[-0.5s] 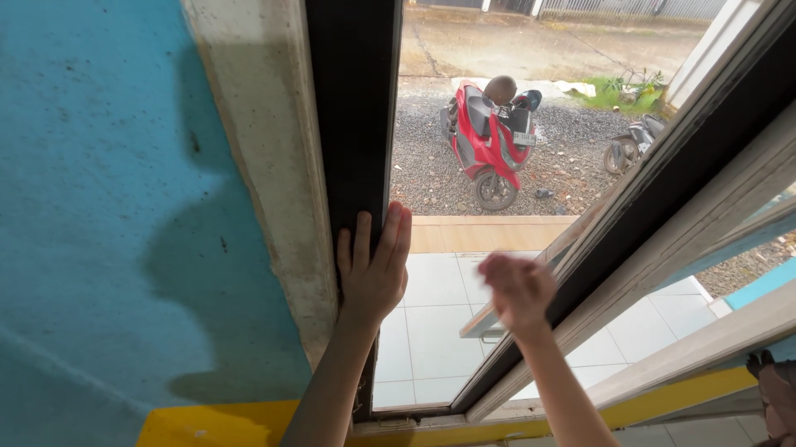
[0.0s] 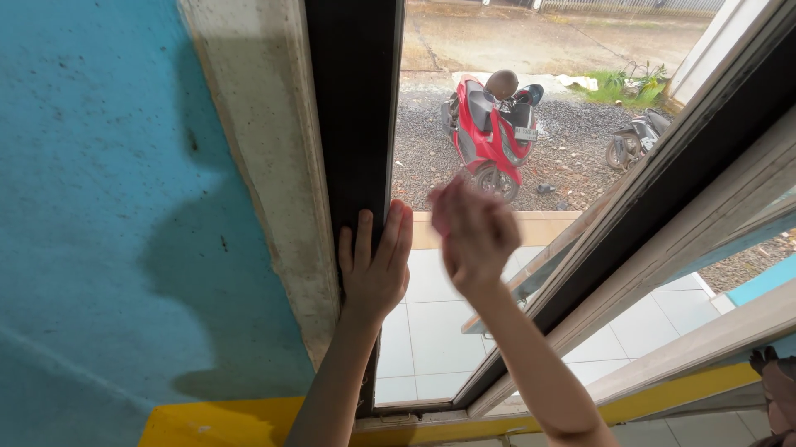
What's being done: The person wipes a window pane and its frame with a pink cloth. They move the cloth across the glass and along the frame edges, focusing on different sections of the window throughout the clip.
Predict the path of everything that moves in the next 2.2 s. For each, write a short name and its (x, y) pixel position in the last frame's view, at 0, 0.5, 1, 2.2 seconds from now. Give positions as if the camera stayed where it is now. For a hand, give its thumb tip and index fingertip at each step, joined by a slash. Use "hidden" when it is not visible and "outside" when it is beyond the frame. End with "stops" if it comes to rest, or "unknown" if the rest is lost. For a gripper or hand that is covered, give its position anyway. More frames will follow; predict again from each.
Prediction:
pink cloth: (453, 202) (542, 224) (425, 264) (544, 240)
right hand: (460, 245)/(451, 204) (537, 229)/(549, 205) (429, 260)/(424, 263) (539, 255)/(541, 230)

